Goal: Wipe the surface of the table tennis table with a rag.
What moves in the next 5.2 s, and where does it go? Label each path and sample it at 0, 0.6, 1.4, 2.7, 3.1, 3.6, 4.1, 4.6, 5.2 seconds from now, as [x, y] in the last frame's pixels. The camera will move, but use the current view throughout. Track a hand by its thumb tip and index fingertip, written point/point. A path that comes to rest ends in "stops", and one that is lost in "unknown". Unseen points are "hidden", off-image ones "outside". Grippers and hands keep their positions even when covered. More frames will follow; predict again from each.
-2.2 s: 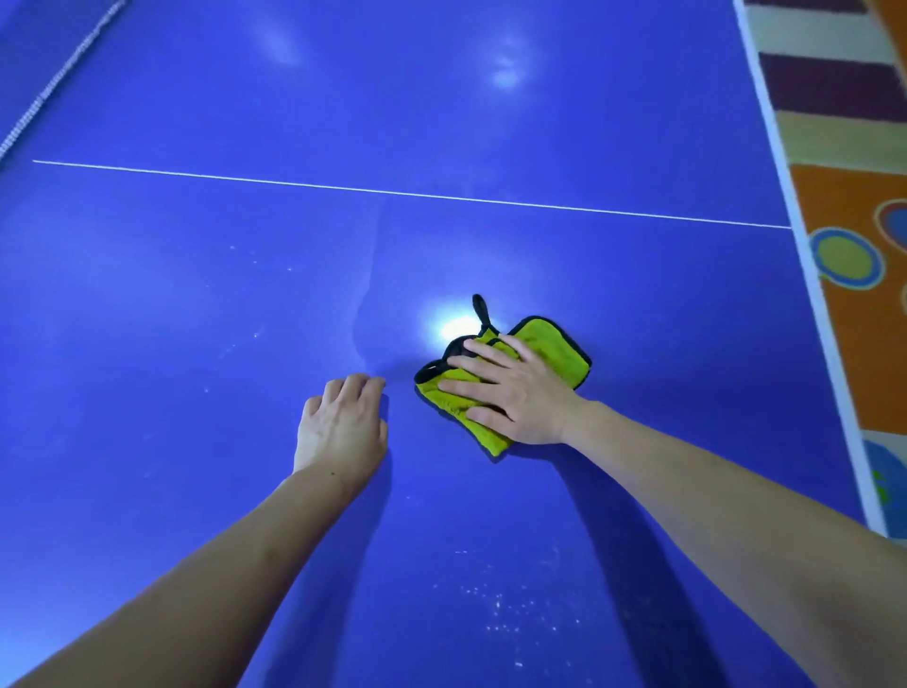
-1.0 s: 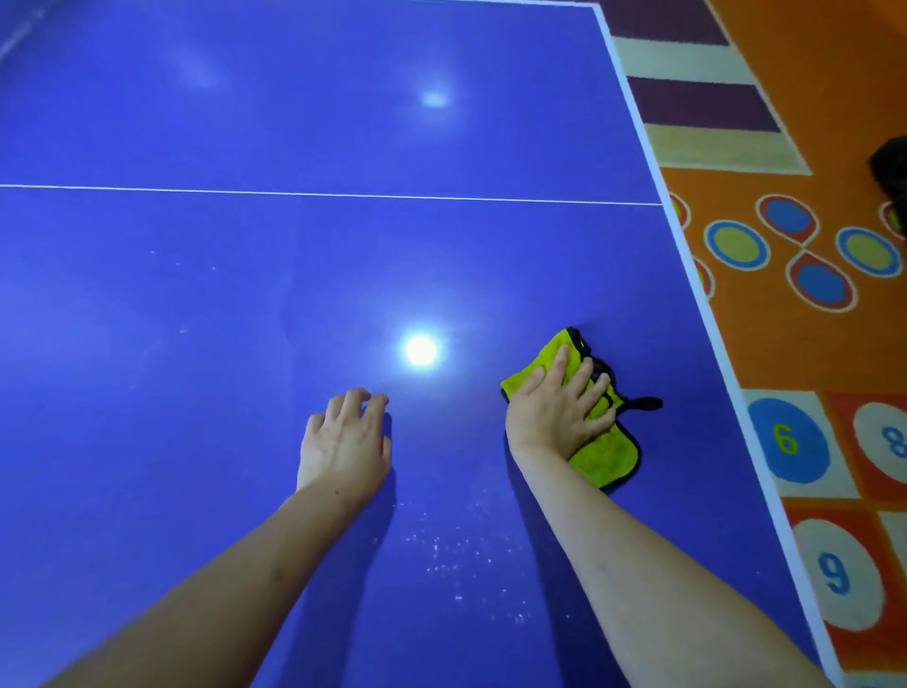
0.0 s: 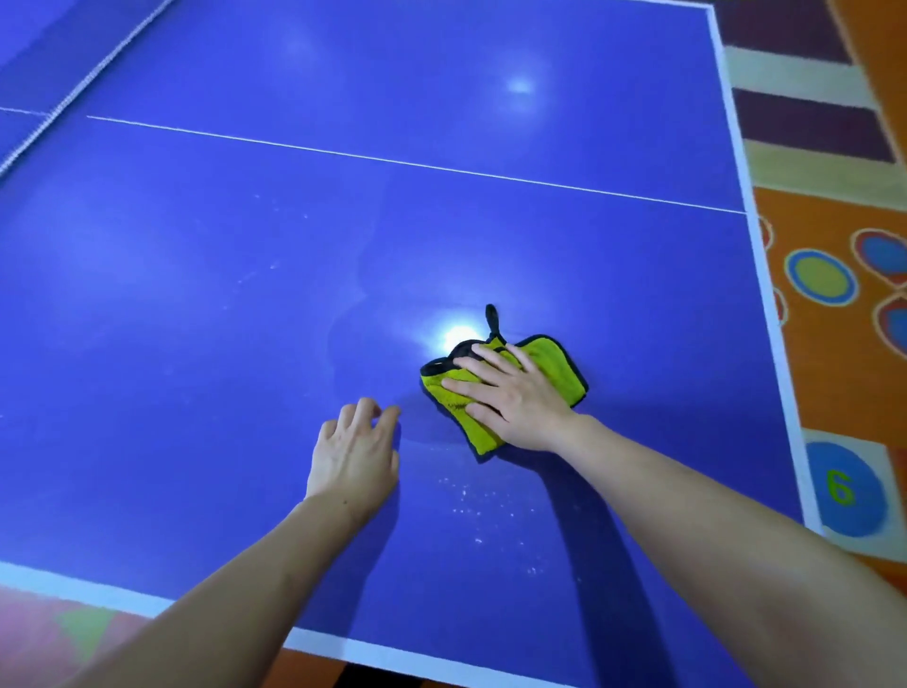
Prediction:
yellow-green rag with black trim: [503, 390] [745, 421] [756, 655] [765, 627] [717, 500] [657, 645] [615, 489] [615, 590] [578, 469]
left hand: [380, 456]/[387, 428] [608, 480]/[619, 450] [504, 663]/[502, 629] [494, 683]/[497, 595] [496, 684]/[498, 596] outside/[496, 594] [477, 681]/[497, 590] outside/[498, 591] [470, 684]/[495, 587]
right hand: [470, 402]/[447, 380] [703, 405]/[687, 375] [682, 617]/[703, 556] [706, 596]/[698, 542] [664, 483]/[663, 439] [596, 620]/[588, 559] [567, 476]/[567, 433] [556, 565]/[553, 515] [524, 456]/[526, 416]

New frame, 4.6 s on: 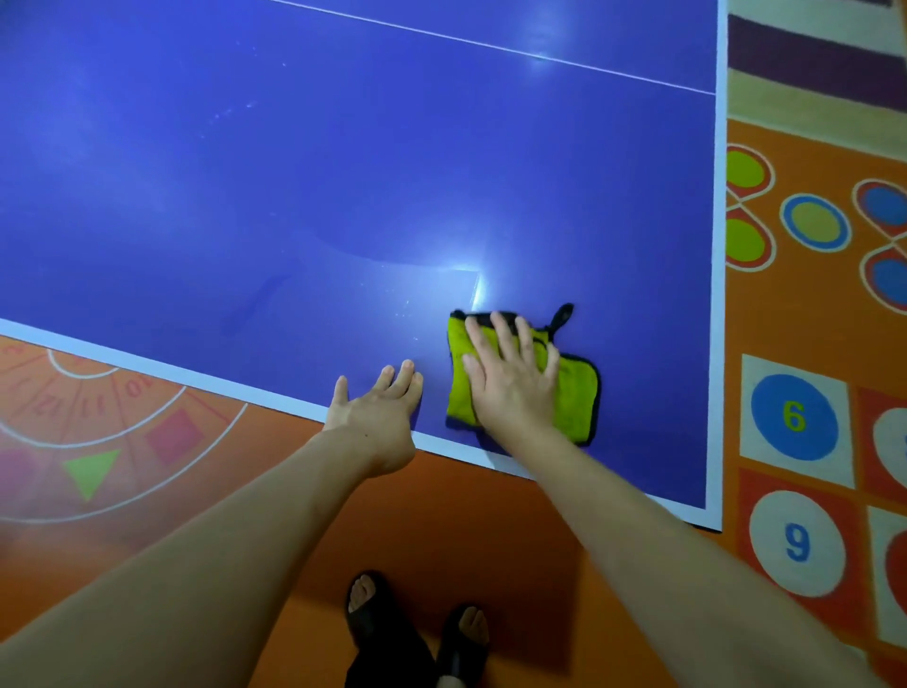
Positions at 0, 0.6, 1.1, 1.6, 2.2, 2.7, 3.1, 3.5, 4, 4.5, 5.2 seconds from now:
yellow-green rag with black trim: [522, 380] [507, 292] [451, 410] [438, 277] [371, 329] [309, 356] [328, 246] [256, 314] [294, 220] [229, 344] [276, 227]
left hand: [389, 429]/[418, 369] [382, 424]/[416, 368] [262, 383]/[297, 340] [241, 392]/[280, 341] [162, 355]/[195, 316] [151, 360]/[194, 312] [92, 347]/[147, 308] [83, 352]/[145, 302] [92, 352]/[149, 304] [88, 354]/[147, 306] [117, 280]/[140, 288]
right hand: [471, 354]/[477, 321] [458, 274]/[466, 245] [398, 390]/[409, 351] [388, 258]/[404, 230] [321, 301]/[342, 270] [258, 331]/[279, 294] [278, 223]/[297, 198] [207, 316]/[207, 285] [247, 211]/[250, 189] [189, 370]/[170, 347] [237, 229]/[226, 213]

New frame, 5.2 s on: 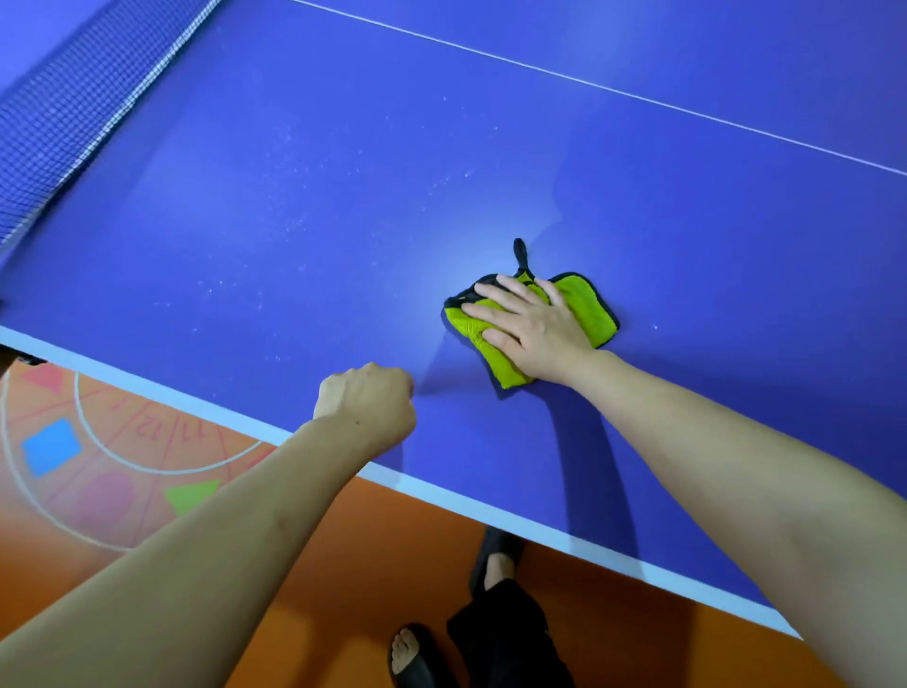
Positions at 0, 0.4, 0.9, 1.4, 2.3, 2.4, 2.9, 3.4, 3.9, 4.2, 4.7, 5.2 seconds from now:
yellow-green rag with black trim: [529, 326] [554, 219] [582, 116] [580, 147] [558, 251] [536, 252] [592, 295] [836, 323] outside [854, 410] [590, 311] [609, 367]
left hand: [393, 392]/[401, 393] [455, 256]/[466, 249] [481, 211]/[491, 197] [481, 220]/[492, 195] [429, 272]/[442, 243] [413, 278]/[427, 248] [496, 312]/[508, 277] [712, 351]/[719, 319] [829, 393]/[833, 363] [703, 370]/[704, 338] [434, 345]/[441, 315] [506, 382]/[510, 348]
right hand: [488, 326]/[468, 304] [518, 218]/[500, 200] [547, 104]/[535, 93] [540, 137]/[533, 118] [518, 219]/[525, 197] [488, 228]/[492, 204] [555, 284]/[547, 256] [799, 301]/[788, 274] outside [830, 364]/[853, 350] [554, 280]/[575, 256] [576, 390]/[550, 363]

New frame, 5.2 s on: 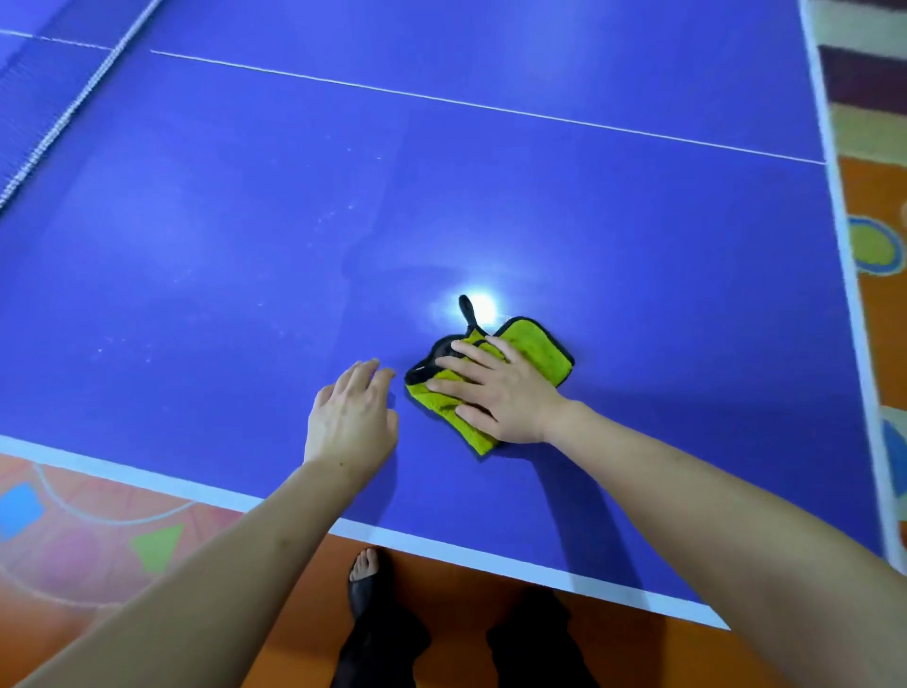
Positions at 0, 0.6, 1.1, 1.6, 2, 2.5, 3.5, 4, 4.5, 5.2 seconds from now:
yellow-green rag with black trim: [490, 379] [829, 437] [718, 471] [426, 401] [458, 457] [787, 497] [711, 575] [441, 486] [336, 478] [327, 404]
left hand: [380, 408]/[387, 373] [711, 437]/[714, 404] [556, 447]/[562, 411] [249, 475]/[261, 439] [310, 496]/[320, 456] [627, 555]/[626, 507] [510, 538]/[519, 495] [259, 523]/[270, 486] [168, 518]/[181, 471] [158, 405]/[177, 369]
right hand: [460, 405]/[435, 382] [784, 428]/[766, 394] [684, 427]/[711, 404] [378, 384]/[391, 351] [423, 487]/[399, 460] [741, 495]/[718, 455] [678, 524]/[708, 497] [396, 451]/[424, 417] [276, 465]/[286, 419] [284, 380]/[297, 354]

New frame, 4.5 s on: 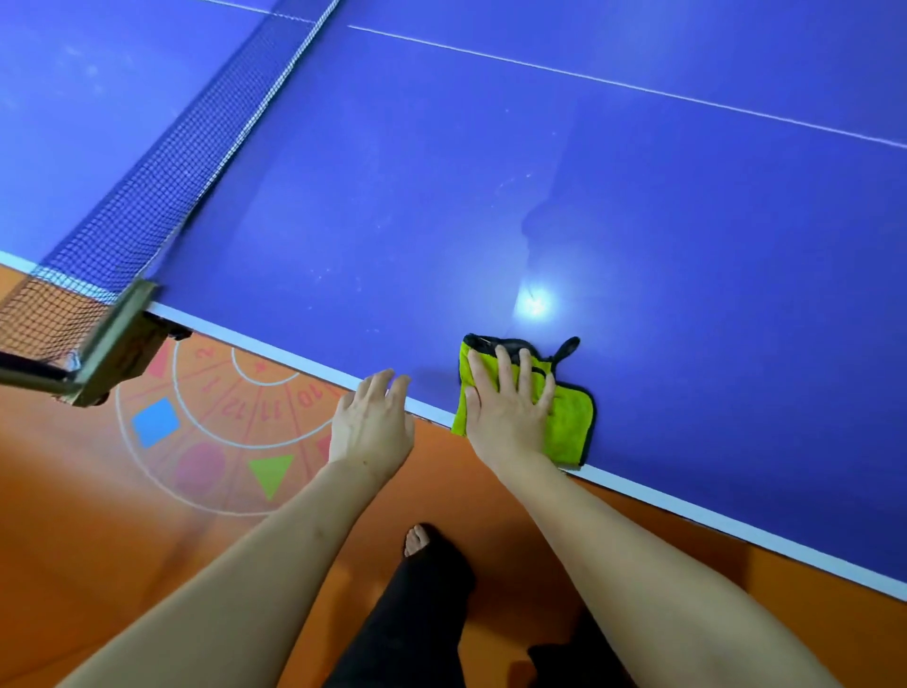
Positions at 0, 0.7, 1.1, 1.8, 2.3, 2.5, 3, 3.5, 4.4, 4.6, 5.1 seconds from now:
yellow-green rag with black trim: [523, 404] [514, 342] [523, 283] [558, 112] [558, 92] [537, 119] [458, 212] [440, 221] [494, 69] [457, 108] [378, 212]
left hand: [399, 412]/[403, 379] [383, 323]/[392, 297] [407, 246]/[417, 225] [441, 148]/[450, 135] [426, 144]/[436, 133] [412, 153]/[422, 141] [347, 199]/[359, 182] [322, 185]/[337, 169] [314, 152]/[334, 131] [314, 153]/[334, 133] [288, 142]/[299, 133]
right hand: [473, 386]/[480, 350] [477, 317]/[483, 298] [501, 255]/[499, 243] [534, 87]/[531, 80] [525, 73]/[530, 56] [504, 103]/[509, 84] [425, 195]/[434, 175] [410, 204]/[417, 183] [463, 55]/[469, 42] [426, 95]/[432, 80] [349, 196]/[360, 176]

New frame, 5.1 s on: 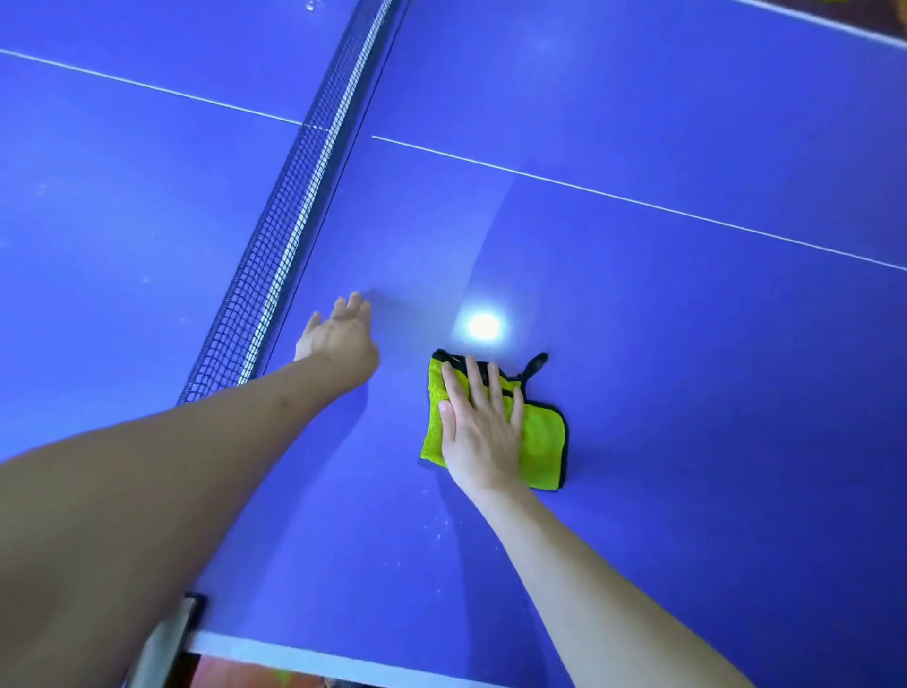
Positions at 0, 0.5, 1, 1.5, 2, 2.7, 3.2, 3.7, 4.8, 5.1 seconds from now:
yellow-green rag with black trim: [495, 424] [491, 250] [484, 179] [436, 382] [422, 331] [421, 165] [418, 307] [406, 388] [386, 200] [386, 303]
left hand: [358, 340]/[360, 314] [339, 351]/[351, 309] [327, 349]/[350, 304] [318, 353]/[337, 319] [285, 364]/[310, 318] [291, 361]/[319, 316] [291, 367]/[314, 318] [263, 387]/[286, 332] [274, 372]/[296, 324] [277, 380]/[285, 333]
right hand: [451, 405]/[455, 368] [454, 232]/[457, 207] [449, 163]/[452, 141] [393, 371]/[397, 336] [379, 314]/[385, 288] [379, 149]/[379, 131] [373, 302]/[371, 275] [361, 381]/[360, 350] [339, 192]/[332, 172] [341, 309]/[325, 291]

